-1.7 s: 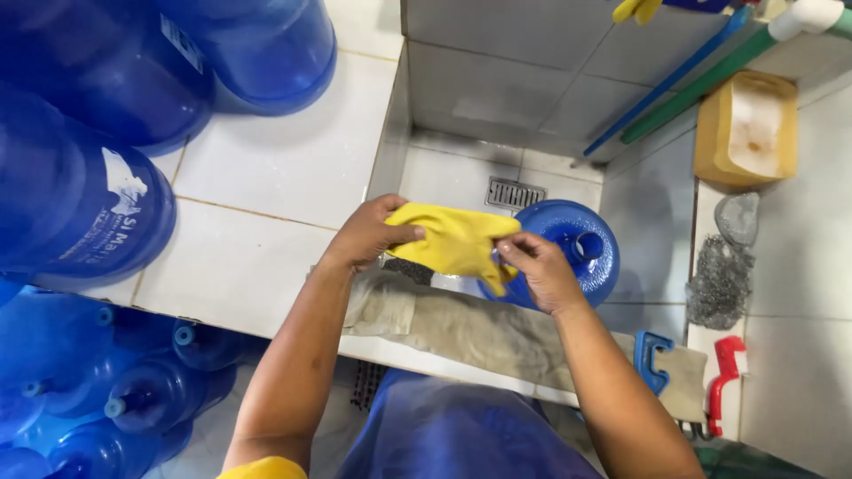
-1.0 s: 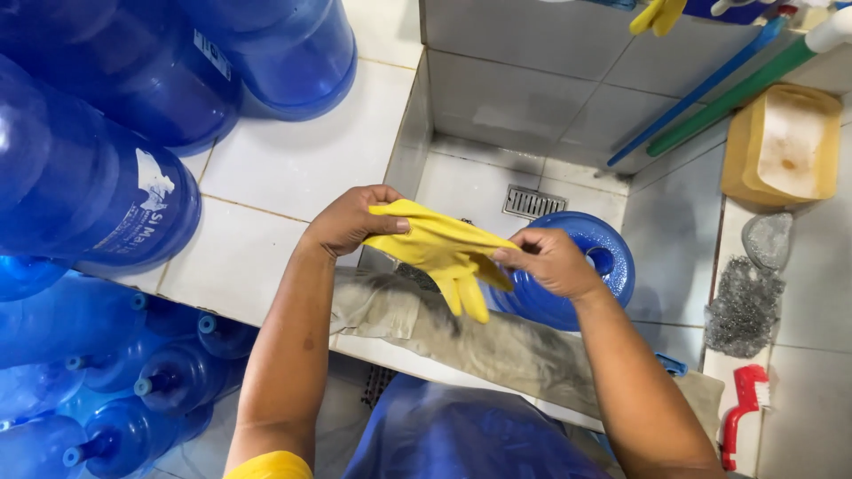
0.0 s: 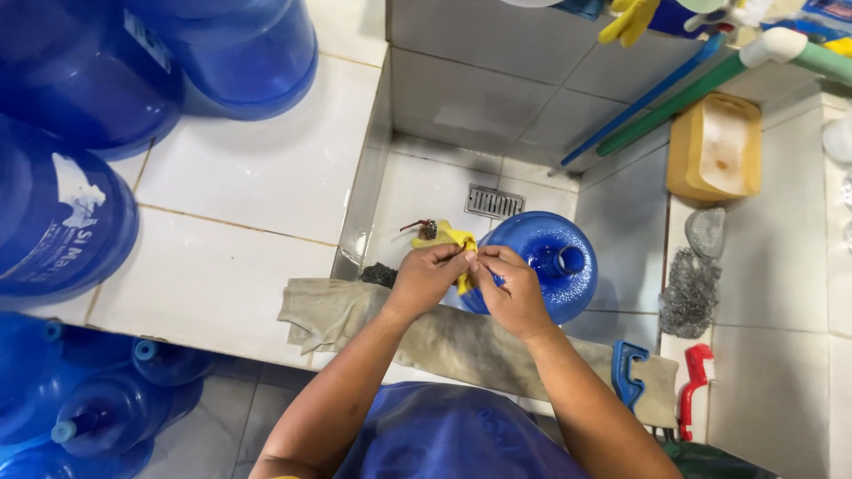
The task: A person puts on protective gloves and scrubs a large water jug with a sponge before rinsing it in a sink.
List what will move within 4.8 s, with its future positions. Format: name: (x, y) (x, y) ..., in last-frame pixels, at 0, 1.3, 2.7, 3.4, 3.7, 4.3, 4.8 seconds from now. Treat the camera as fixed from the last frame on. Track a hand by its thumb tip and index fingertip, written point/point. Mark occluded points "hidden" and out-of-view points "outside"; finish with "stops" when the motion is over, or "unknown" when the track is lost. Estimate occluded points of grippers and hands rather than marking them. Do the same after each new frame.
left hand: (470, 253)/(466, 252) (468, 264)/(468, 264) (420, 281)/(424, 282) (438, 230)/(433, 232) (442, 241)/(433, 232) (489, 221)/(471, 219) (476, 213)/(485, 218)
right hand: (470, 263)/(466, 265) (471, 266)/(470, 259) (439, 275)/(446, 266) (425, 272)/(425, 260) (431, 275)/(431, 265) (449, 278)/(464, 260) (449, 286)/(457, 269)

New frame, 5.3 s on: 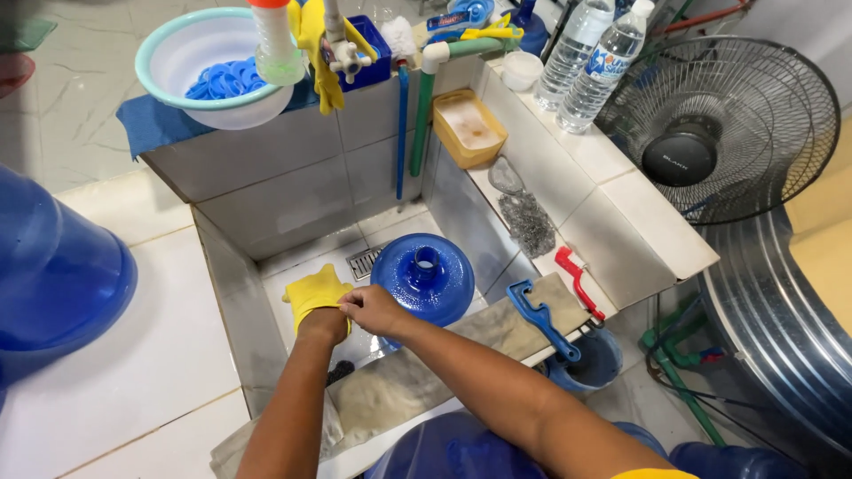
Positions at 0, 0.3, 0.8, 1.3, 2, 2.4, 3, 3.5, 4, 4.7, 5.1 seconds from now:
large blue water jug: (422, 281) (422, 281) (422, 281) (422, 281) (422, 281) (422, 281) (422, 281) (422, 281) (422, 281) (368, 290) (353, 292)
left hand: (346, 293)/(343, 300) (357, 296)/(352, 288) (325, 260)/(316, 258) (262, 272)/(259, 263) (312, 317)/(311, 286) (301, 265)/(282, 265) (284, 268)/(283, 269) (303, 273)/(291, 278) (420, 299)/(379, 257) (288, 288)/(282, 283) (291, 310)/(268, 305)
right hand: (341, 311)/(338, 308) (336, 297)/(333, 298) (333, 312)/(330, 303) (333, 368)/(345, 366) (307, 308)/(304, 311) (320, 343)/(313, 312) (329, 330)/(339, 309) (305, 342)/(303, 326) (390, 347)/(386, 345) (536, 299)/(532, 296) (473, 273)/(469, 268)

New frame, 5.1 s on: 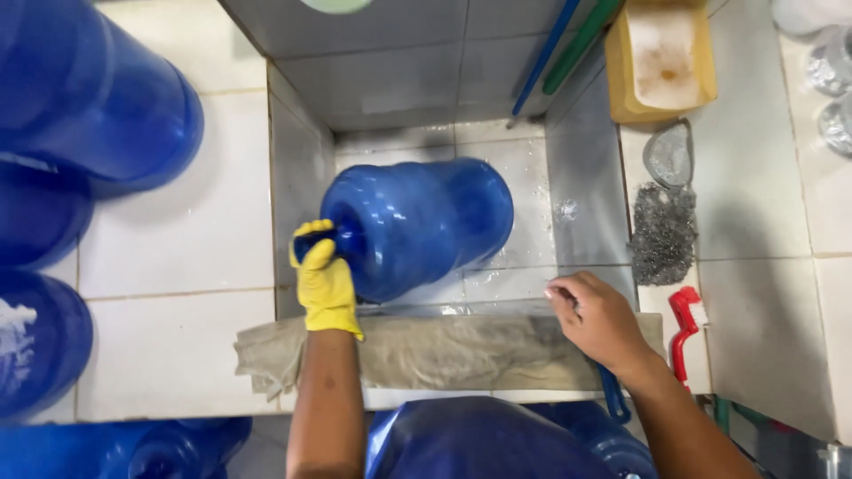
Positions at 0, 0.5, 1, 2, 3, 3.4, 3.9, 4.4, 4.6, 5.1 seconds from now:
large blue water jug: (410, 226) (445, 252) (423, 251) (452, 232) (447, 228) (445, 226) (450, 229) (463, 232) stops
long blue bottle brush with white head: (543, 59) (543, 59) (543, 59) (566, 9) (736, 387) (491, 352) (522, 372) (495, 404) (499, 387) (533, 363)
left hand: (330, 242)/(308, 227) (467, 280)/(465, 239) (419, 251)/(418, 241) (440, 273)/(442, 285) (456, 239)/(474, 256) (472, 230)/(493, 239) (493, 236)/(505, 254) (514, 255)/(533, 277) (502, 254)/(520, 277) (515, 266)/(519, 281)
right hand: (550, 290)/(548, 280) (528, 311)/(527, 283) (447, 277)/(488, 242) (555, 13)/(578, 11) (758, 239)/(788, 217) (501, 346)/(515, 365) (512, 302)/(532, 327) (490, 294)/(498, 325) (494, 371)/(513, 358) (550, 406)/(585, 371)

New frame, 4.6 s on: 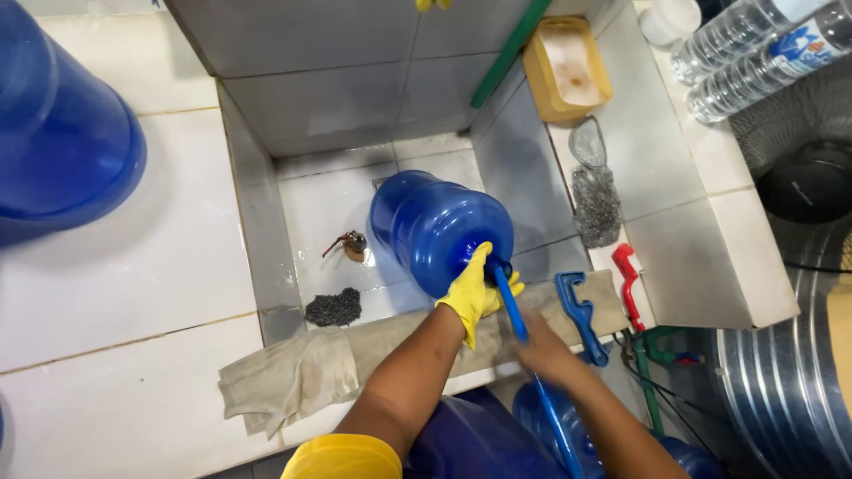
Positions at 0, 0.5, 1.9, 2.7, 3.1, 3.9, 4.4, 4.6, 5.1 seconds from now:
large blue water jug: (441, 232) (442, 232) (437, 200) (418, 184) (404, 186) (415, 190) (417, 188) (406, 187) (421, 181)
long blue bottle brush with white head: (527, 349) (546, 320) (493, 304) (495, 296) (493, 290) (498, 301) (491, 297) (504, 298) (500, 288)
left hand: (488, 240)/(502, 261) (503, 247)/(502, 264) (481, 250)/(473, 255) (471, 244)/(466, 248) (458, 222)/(454, 232) (468, 232)/(455, 235) (465, 232)/(460, 237) (460, 219)/(456, 227) (465, 214)/(461, 223)
right hand: (511, 342)/(518, 331) (562, 362)/(583, 322) (504, 322)/(495, 316) (511, 331)/(505, 317) (518, 343)/(511, 323) (527, 357)/(519, 333) (520, 350)/(513, 323) (539, 358)/(529, 334) (537, 360)/(531, 327)

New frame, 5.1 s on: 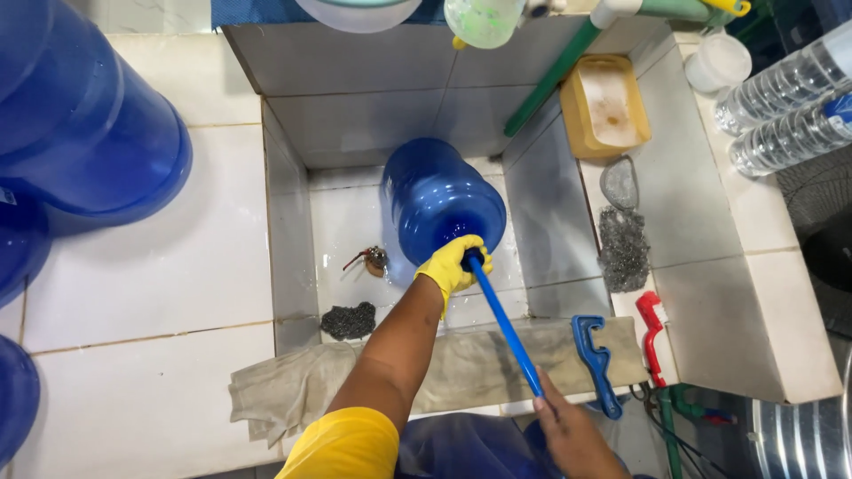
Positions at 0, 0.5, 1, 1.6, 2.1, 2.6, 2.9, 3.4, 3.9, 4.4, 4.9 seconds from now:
large blue water jug: (443, 206) (433, 206) (432, 216) (436, 221) (456, 228) (477, 242) (508, 248) (470, 233) (447, 246) (479, 246) (465, 232)
long blue bottle brush with white head: (506, 326) (495, 318) (509, 346) (521, 365) (551, 376) (549, 380) (594, 397) (693, 263) (578, 77) (549, 53) (547, 64)
left hand: (484, 243)/(479, 251) (478, 251)/(477, 257) (474, 251)/(476, 258) (494, 254)/(482, 261) (493, 248)/(493, 256) (521, 264)/(522, 274) (543, 261)/(547, 267) (493, 262)/(478, 265) (448, 246)/(419, 231) (500, 253)/(480, 233) (392, 221)/(378, 218)
right hand: (540, 402)/(538, 366) (520, 370)/(517, 344) (549, 429)/(544, 393) (559, 436)/(549, 404) outside/(591, 454) (538, 381)/(541, 389) (586, 424)/(584, 435) (665, 275)/(661, 265) (573, 61)/(568, 80) (541, 53)/(556, 49) (534, 78)/(543, 85)

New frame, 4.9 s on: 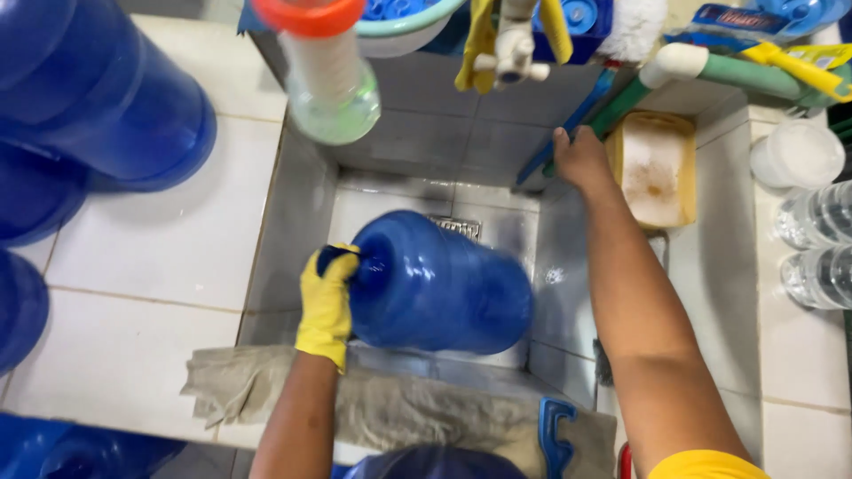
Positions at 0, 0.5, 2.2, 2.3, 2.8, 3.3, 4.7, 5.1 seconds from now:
large blue water jug: (433, 283) (463, 290) (429, 244) (420, 233) (403, 222) (413, 235) (501, 332) (535, 338)
long blue bottle brush with white head: (575, 120) (532, 153) stops
left hand: (357, 255)/(345, 249) (308, 270)/(328, 272) (342, 222)/(343, 230) (341, 212)/(347, 194) (369, 228)/(338, 203) (366, 236)/(344, 214) (484, 318)/(467, 278) (518, 331)/(487, 296)
right hand: (556, 133)/(571, 140) (549, 243)/(554, 227) (492, 190)/(503, 192) (483, 184)/(495, 184) (505, 65)/(562, 21) (517, 37)/(538, 3) (582, 398)/(598, 381) (570, 463)/(593, 445)

